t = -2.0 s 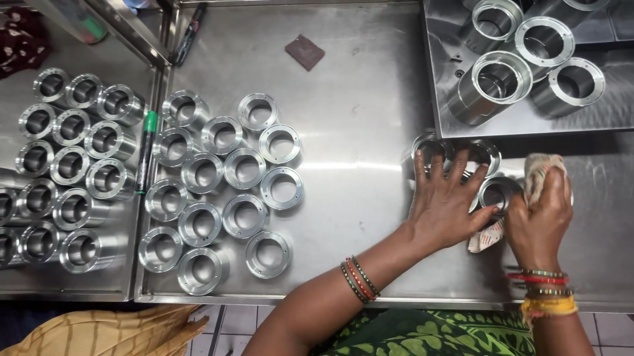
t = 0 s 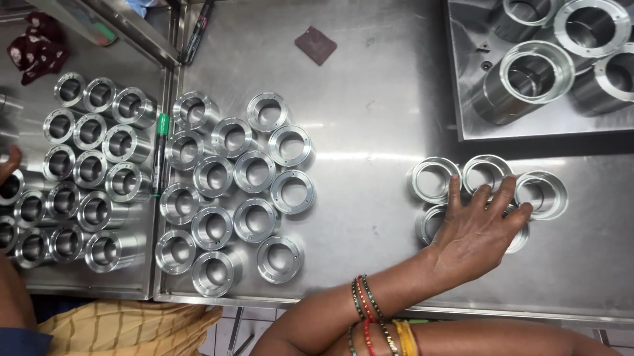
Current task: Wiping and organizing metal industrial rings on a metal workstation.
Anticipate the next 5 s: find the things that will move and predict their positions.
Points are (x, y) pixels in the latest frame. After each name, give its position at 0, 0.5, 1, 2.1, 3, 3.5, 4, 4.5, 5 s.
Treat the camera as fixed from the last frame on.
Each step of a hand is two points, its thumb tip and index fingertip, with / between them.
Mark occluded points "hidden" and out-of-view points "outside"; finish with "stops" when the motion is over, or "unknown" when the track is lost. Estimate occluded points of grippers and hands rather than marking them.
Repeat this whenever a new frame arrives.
patterned wiping cloth: hidden hidden outside outside (494, 315) (488, 319) (501, 325) (542, 299) (519, 287)
shiny metal ring: (438, 225) (438, 225) hidden hidden (486, 296) (483, 295) (503, 297) (504, 278) (431, 258)
left hand: (497, 232)/(524, 208) (492, 226)/(519, 202) (493, 229)/(537, 204) (502, 209)/(534, 202) (489, 342)/(484, 320) (486, 346)/(477, 321) (505, 349)/(496, 313) (456, 277)/(469, 237) (396, 242)/(405, 219)
right hand: (371, 355)/(369, 348) (368, 348)/(365, 341) outside outside (479, 293)/(475, 252) (476, 303)/(459, 261) (480, 289)/(460, 272) (506, 301)/(516, 258) (490, 291)/(493, 260)

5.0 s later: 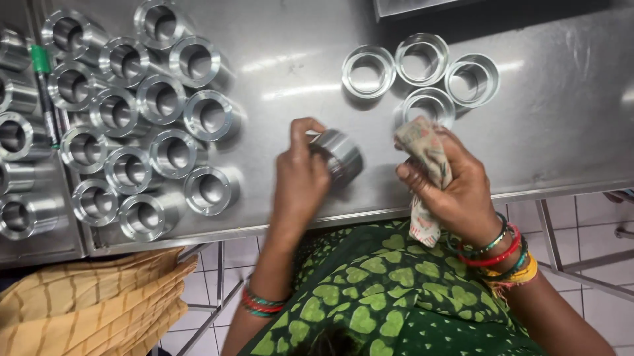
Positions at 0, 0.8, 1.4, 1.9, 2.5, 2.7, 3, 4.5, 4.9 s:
patterned wiping cloth: (424, 163) (494, 132) (391, 169) (417, 160) (405, 155) (415, 155) (417, 164) (413, 165) (404, 173)
shiny metal ring: (337, 156) (235, 159) stops
shiny metal ring: (428, 110) (396, 143) (382, 171) (389, 161) (346, 132) (302, 136) hidden (249, 114) (249, 114)
shiny metal ring: (369, 72) (369, 72) (369, 72) (369, 72) (369, 72) (369, 72) (369, 72) (385, 163) (389, 170)
left hand: (315, 153)/(318, 127) (392, 176)/(399, 160) (401, 202)/(400, 190) (394, 202)/(386, 174) (341, 143)/(331, 89) (284, 122)/(297, 95) (267, 110)/(292, 66) (391, 204)/(375, 174) (398, 216)/(388, 176)
right hand: (398, 175)/(400, 143) (461, 149)/(492, 101) (405, 181)/(394, 143) (400, 163)/(396, 133) (378, 169)/(385, 130) (392, 159)/(396, 131) (400, 164)/(400, 139) (401, 167)/(397, 134) (390, 173)/(381, 136)

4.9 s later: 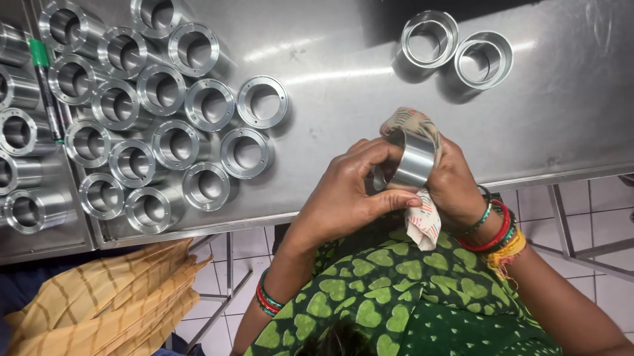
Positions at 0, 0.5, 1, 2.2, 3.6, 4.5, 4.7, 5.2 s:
patterned wiping cloth: (424, 163) (425, 169) (436, 144) outside (422, 203) (427, 207) (426, 206) (412, 151)
shiny metal ring: (409, 160) (413, 148) (419, 146) hidden hidden hidden hidden hidden
shiny metal ring: (429, 40) (429, 40) (429, 40) (429, 40) (407, 159) (399, 161) (403, 164) (395, 166)
left hand: (421, 207)/(408, 166) (407, 173)/(412, 145) (413, 172)/(417, 158) (411, 121)/(415, 102) (411, 204)/(410, 176) (404, 205)/(402, 182) (404, 209)/(403, 185) (405, 196)/(402, 181)
right hand: (409, 163)/(399, 125) (409, 157)/(401, 124) (419, 152)/(420, 116) outside (401, 160)/(391, 130) (404, 170)/(390, 151) (400, 169)/(386, 161) (408, 162)/(404, 139)

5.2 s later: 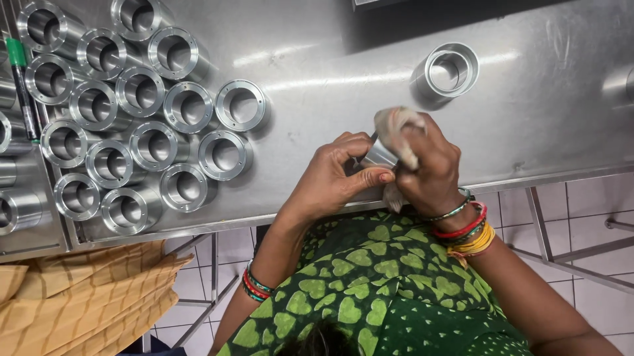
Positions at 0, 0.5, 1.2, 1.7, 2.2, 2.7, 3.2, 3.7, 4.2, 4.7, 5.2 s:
patterned wiping cloth: (398, 138) (392, 139) (412, 196) (412, 152) (418, 144) (424, 169) (434, 138) (432, 137) (486, 114) (411, 149) (394, 142)
shiny metal ring: (381, 153) (379, 156) (390, 152) (395, 148) (396, 160) (398, 146) (378, 129) (333, 151) (273, 139) stops
shiny metal ring: (450, 71) (450, 71) (450, 71) (450, 71) (450, 71) (450, 71) (450, 71) (450, 71) (450, 71) (387, 140) (378, 157)
left hand: (390, 181)/(388, 168) (388, 186)/(384, 170) (385, 198)/(389, 174) (375, 181)/(381, 174) (400, 183)/(401, 171) (404, 186)/(401, 164) (369, 153)/(358, 85) (320, 143)/(325, 120) (370, 115)/(398, 77) (400, 168)/(395, 146) (391, 185)/(387, 169)
right hand: (394, 150)/(391, 127) (403, 154)/(381, 123) (387, 155)/(374, 141) (395, 145)/(387, 116) (407, 150)/(405, 124) (407, 145)/(400, 119) (396, 160)/(408, 120) (407, 138)/(412, 107) (460, 116)/(472, 91) (422, 165)/(416, 133) (389, 156)/(383, 124)

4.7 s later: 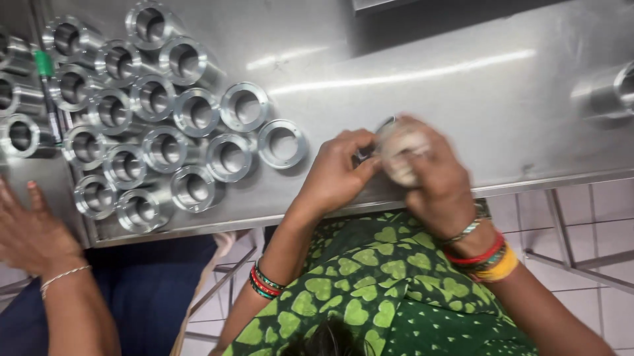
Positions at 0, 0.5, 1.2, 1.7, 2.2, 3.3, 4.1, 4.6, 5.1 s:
patterned wiping cloth: (401, 153) (384, 146) (405, 201) (401, 143) (416, 188) (414, 161) (371, 177) stops
shiny metal ring: (229, 157) (229, 157) (229, 157) (229, 157) (229, 157) (229, 157) (229, 157) (165, 143) (159, 144)
shiny metal ring: (245, 107) (245, 107) (245, 107) (245, 107) (245, 107) (245, 107) (243, 111) (186, 83) (183, 82)
shiny metal ring: (282, 144) (282, 144) (282, 144) (282, 144) (282, 144) (282, 144) (228, 186) (199, 137) (206, 130)
shiny metal ring: (381, 143) (366, 161) (378, 156) (381, 156) (402, 154) (282, 114) (280, 109) (226, 69) (226, 66)
left hand: (390, 171)/(386, 149) (379, 188)/(377, 173) (380, 200)/(381, 177) (392, 190)/(384, 174) (400, 200)/(392, 174) (272, 115)/(276, 99) (237, 158)/(263, 117) (197, 128)/(202, 79) (187, 145)/(196, 105)
right hand: (412, 168)/(405, 137) (379, 160)/(372, 129) (384, 159)/(369, 141) (390, 155)/(391, 129) (402, 157)/(390, 133) (393, 161)/(396, 137) (359, 184)/(356, 170) (357, 183)/(351, 172) (357, 182)/(356, 173)

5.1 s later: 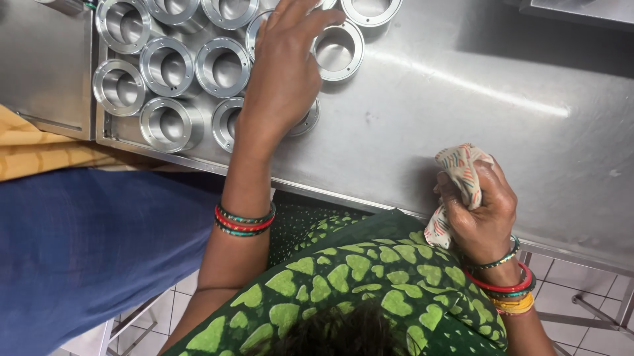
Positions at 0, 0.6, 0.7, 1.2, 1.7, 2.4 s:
patterned wiping cloth: (458, 180) (470, 178) (480, 178) (460, 189) (462, 196) (463, 195)
left hand: (298, 57)/(336, 18) (273, 28)/(298, 24) (272, 30)/(295, 36) (304, 17)/(321, 8) (322, 15)/(336, 9) (357, 58)/(374, 56)
right hand: (442, 179)/(447, 170) (464, 181)/(460, 166) (469, 176)/(466, 164) (454, 195)/(451, 175) (453, 200)/(462, 178) (462, 211)/(467, 179)

